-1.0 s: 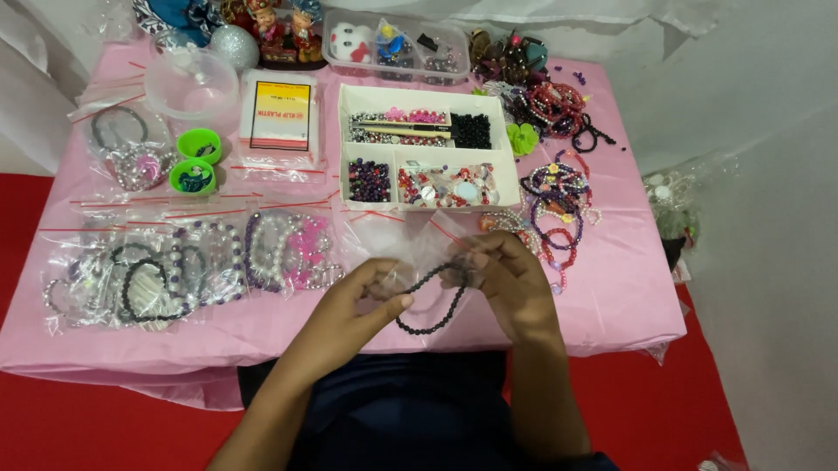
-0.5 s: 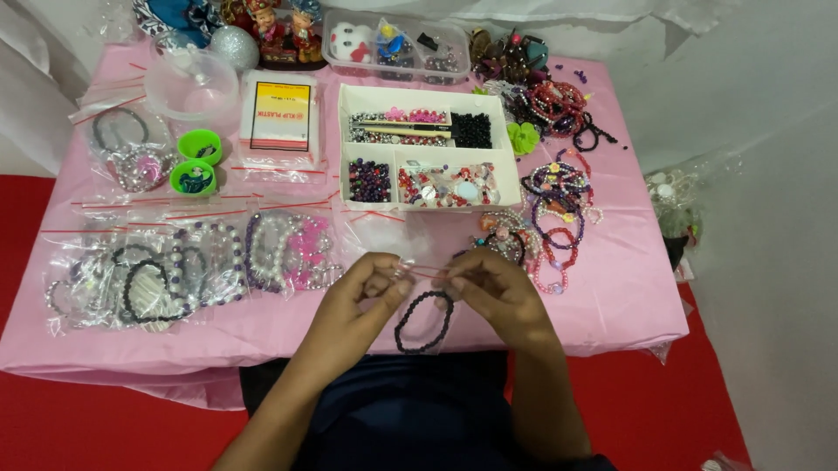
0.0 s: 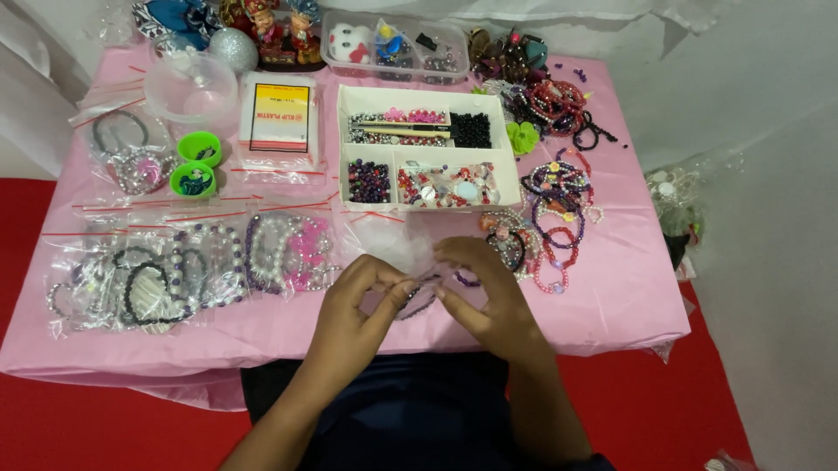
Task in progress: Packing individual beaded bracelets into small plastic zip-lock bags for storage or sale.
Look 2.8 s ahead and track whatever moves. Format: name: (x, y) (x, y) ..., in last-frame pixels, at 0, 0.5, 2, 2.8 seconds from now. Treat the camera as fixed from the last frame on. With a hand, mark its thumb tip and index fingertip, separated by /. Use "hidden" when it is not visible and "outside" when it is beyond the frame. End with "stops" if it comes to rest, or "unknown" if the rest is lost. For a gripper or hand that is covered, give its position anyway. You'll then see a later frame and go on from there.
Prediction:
black beaded bracelet: (418, 297) (409, 315) (394, 311) (289, 274)
small clear zip-lock bag: (418, 294) (411, 307) (401, 307) (287, 263)
left hand: (410, 285)/(404, 285) (418, 297)/(414, 300) (388, 326)/(385, 286) (264, 275)/(223, 258)
right hand: (435, 289)/(436, 258) (426, 298)/(422, 288) (457, 302)/(453, 300) (316, 273)/(333, 250)

